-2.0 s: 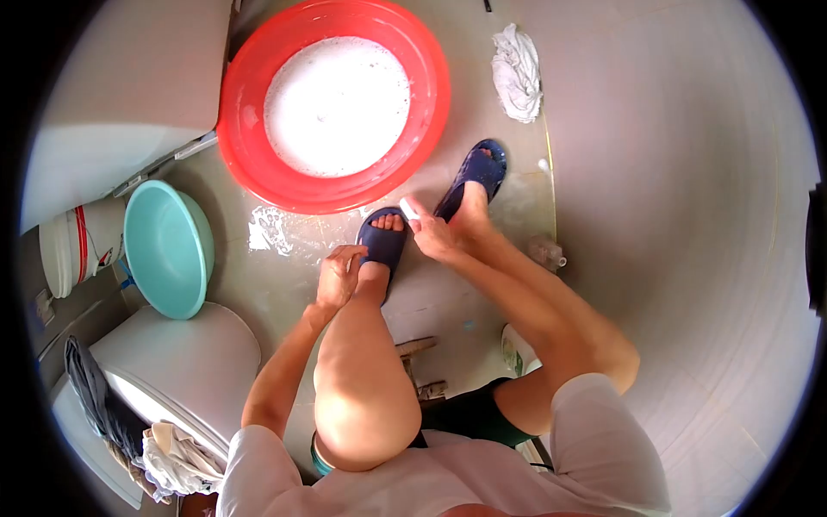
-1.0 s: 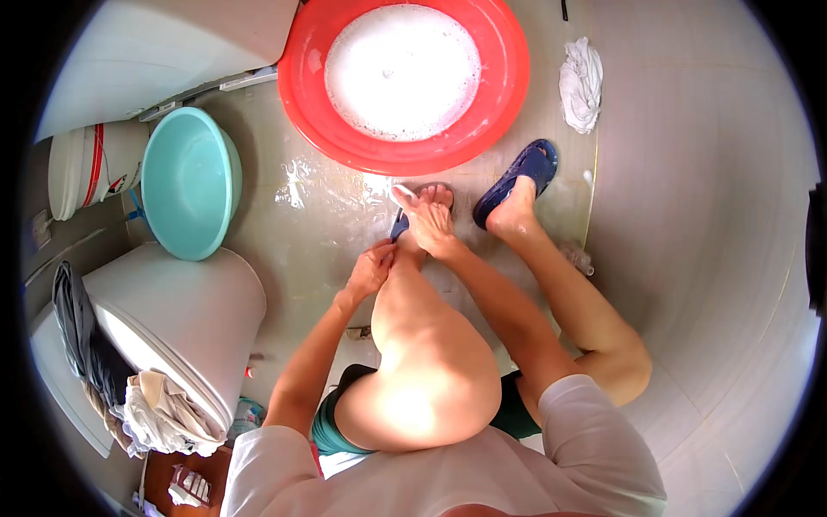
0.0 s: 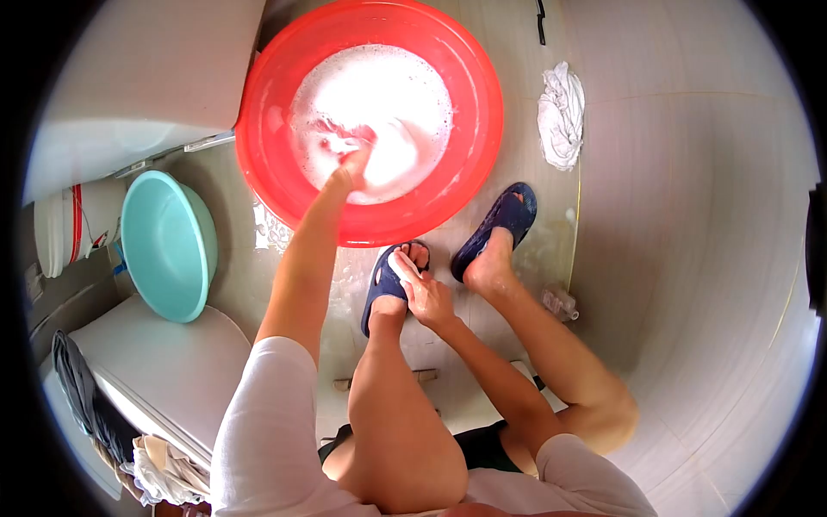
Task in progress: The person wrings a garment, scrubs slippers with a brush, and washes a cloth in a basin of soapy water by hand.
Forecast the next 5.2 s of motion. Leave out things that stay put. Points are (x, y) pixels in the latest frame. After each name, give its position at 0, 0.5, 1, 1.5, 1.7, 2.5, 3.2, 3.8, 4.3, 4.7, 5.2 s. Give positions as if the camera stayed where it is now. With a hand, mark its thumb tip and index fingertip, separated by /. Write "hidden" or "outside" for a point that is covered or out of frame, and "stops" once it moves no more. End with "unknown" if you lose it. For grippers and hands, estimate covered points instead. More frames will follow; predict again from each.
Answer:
white scrub brush: (403, 268) (401, 295) (367, 322) (376, 366) (360, 350) (346, 367) (390, 256) (351, 307) (377, 260) (389, 312) (389, 285)
left hand: (367, 144)/(379, 145) (378, 336)/(396, 325) (349, 316)/(381, 311) (362, 363)/(363, 349) (360, 332)/(360, 317) (345, 356)/(361, 344) (365, 316)/(372, 321) (364, 336)/(365, 328) (366, 328)/(365, 312) (313, 306)/(322, 290) (308, 203)/(317, 188)
right hand: (405, 284)/(401, 253) (406, 305)/(396, 279) (399, 295)/(391, 263) (391, 374)/(361, 353) (369, 355)/(356, 340) (355, 369)/(333, 362) (393, 263)/(383, 246) (356, 310)/(351, 312) (378, 273)/(365, 261) (388, 325)/(385, 299) (387, 291)/(391, 269)

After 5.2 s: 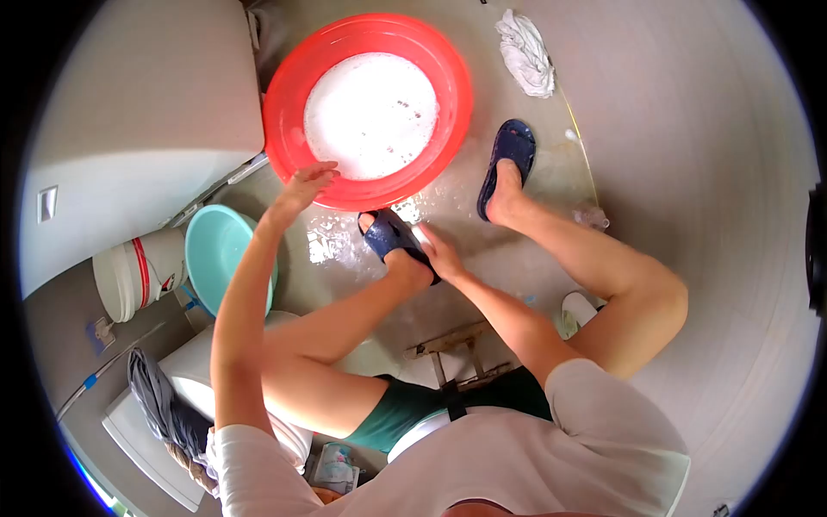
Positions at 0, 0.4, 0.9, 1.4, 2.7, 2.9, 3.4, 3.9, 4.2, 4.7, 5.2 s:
white scrub brush: (423, 237) (403, 211) (397, 218) (433, 237) (415, 218) (426, 286) (412, 212) (406, 208) (391, 220) (415, 261) (412, 254)
left hand: (330, 174)/(335, 166) (353, 157)/(353, 154) (346, 144)/(343, 137) (382, 167)/(384, 180) (403, 247)/(374, 233) (410, 246)/(382, 222) (412, 243)/(383, 221) (416, 254)/(393, 228) (419, 259)/(388, 241) (408, 281)/(390, 271) (409, 279)/(394, 262)
right hand: (422, 242)/(420, 222) (400, 210)/(396, 197) (399, 229)/(394, 205) (433, 248)/(435, 226) (413, 229)/(421, 208) (421, 286)/(430, 272) (411, 221)/(420, 205) (399, 220)/(390, 205) (381, 228)/(374, 219) (414, 265)/(395, 247) (410, 258)/(393, 243)

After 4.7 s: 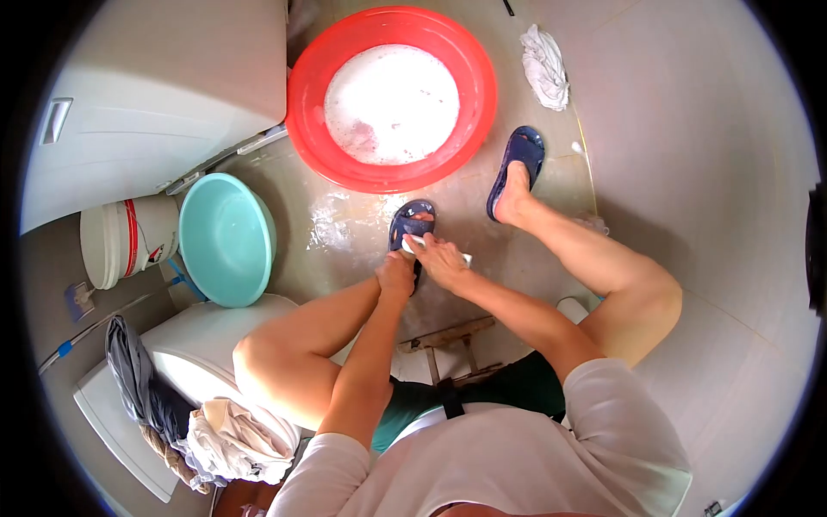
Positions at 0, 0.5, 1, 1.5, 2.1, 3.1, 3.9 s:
white scrub brush: (426, 249) (424, 242) (419, 214) (423, 205) (442, 261) (445, 261) (450, 256)
left hand: (414, 271)/(396, 259) (414, 269)/(401, 251) (423, 258)/(398, 248) (426, 259)/(399, 244) (407, 271)/(394, 243) (427, 304)/(417, 263) (419, 295)/(408, 260)
right hand: (425, 253)/(407, 234) (421, 246)/(406, 230) (412, 224)/(402, 202) (417, 207)/(412, 185) (439, 268)/(447, 248) (441, 261)/(451, 246) (444, 259)/(453, 242)

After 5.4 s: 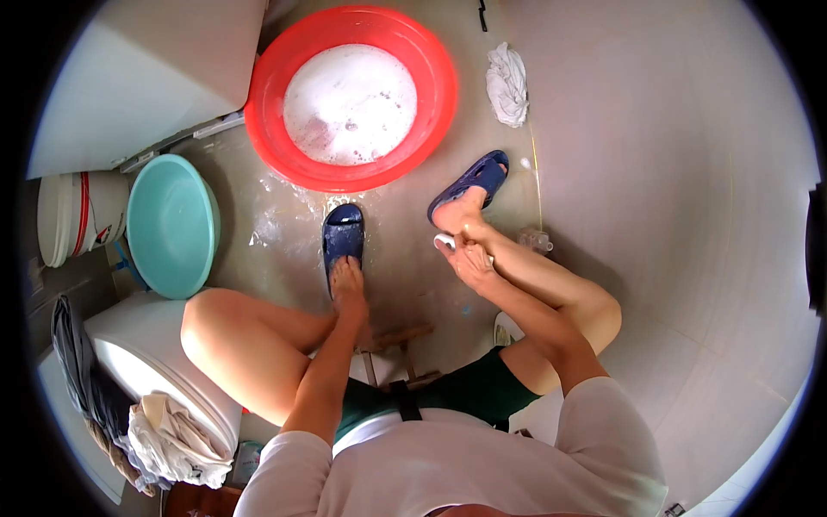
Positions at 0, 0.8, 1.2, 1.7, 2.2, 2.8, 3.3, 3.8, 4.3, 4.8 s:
white scrub brush: (452, 244) (463, 180) (446, 202) (466, 170) (480, 160) (498, 156) (476, 194) (481, 187) (466, 239) (470, 222)
left hand: (357, 286)/(347, 257) (358, 292)/(350, 258) (359, 293)/(349, 258) (358, 286)/(347, 260) (361, 292)/(348, 258) (371, 278)/(363, 260) (455, 216)/(466, 190) (455, 216)/(462, 186) stops
right hand: (449, 246)/(442, 233) (454, 213)/(450, 197) (454, 210)/(449, 199) (458, 201)/(450, 180) (482, 179)/(468, 160) (501, 170)/(490, 151) (471, 204)/(480, 186) (479, 199)/(485, 180) (469, 239)/(480, 228) (472, 225)/(485, 214)

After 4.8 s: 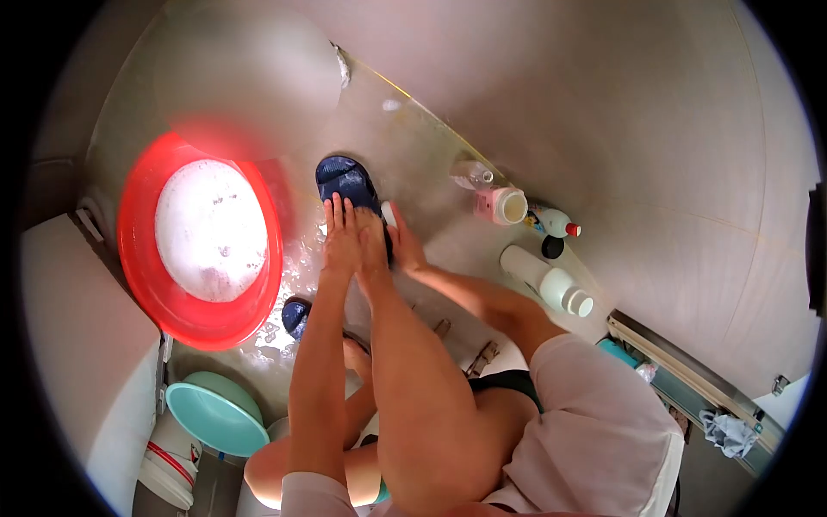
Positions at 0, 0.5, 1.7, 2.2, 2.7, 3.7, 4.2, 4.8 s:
white scrub brush: (390, 217) (331, 144) (423, 273) stops
red plastic basin: (200, 239) (200, 239) (200, 239) (200, 239) (200, 239) (200, 239) (204, 268) (219, 280)
round black jar lid: (552, 247) (552, 247) (552, 245) (550, 272) (550, 239) (511, 202) (513, 209) (513, 209)
left hand: (366, 230)/(346, 201) (364, 229)/(345, 199) (343, 297)/(323, 274) (347, 359)/(326, 342) (351, 370)/(330, 356) (294, 316)/(300, 306) (247, 360)/(260, 340) (294, 341)/(303, 320)
right hand: (391, 225)/(395, 201) (333, 152)/(330, 130) (559, 260)/(561, 240) (550, 278)/(561, 261) (557, 266)/(566, 231) (504, 222)/(496, 196) (422, 283)/(415, 259) (313, 275)/(309, 262)

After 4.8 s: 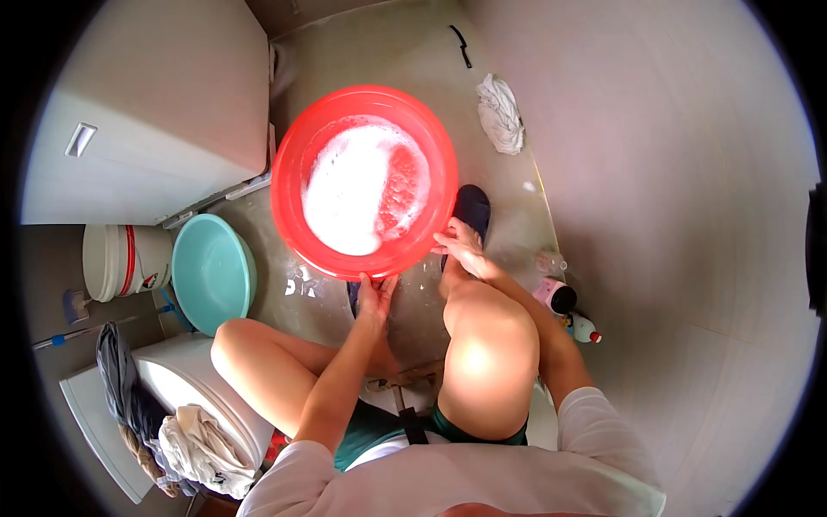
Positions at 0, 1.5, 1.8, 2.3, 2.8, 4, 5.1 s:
red plastic basin: (364, 182) (336, 271) (336, 271) (336, 271) (336, 271) (336, 271) (339, 177)
left hand: (358, 272)/(378, 265) (513, 286)/(505, 275) (512, 298)/(516, 271) (450, 367)/(440, 312) (362, 349)/(361, 316) (317, 329)/(324, 304) (334, 314)/(340, 299)
right hand: (437, 232)/(436, 224) (536, 223)/(524, 202) (568, 226)/(557, 203) (494, 265)/(487, 236) (483, 223)/(464, 221) (401, 255)/(399, 257) (394, 226)/(399, 226)

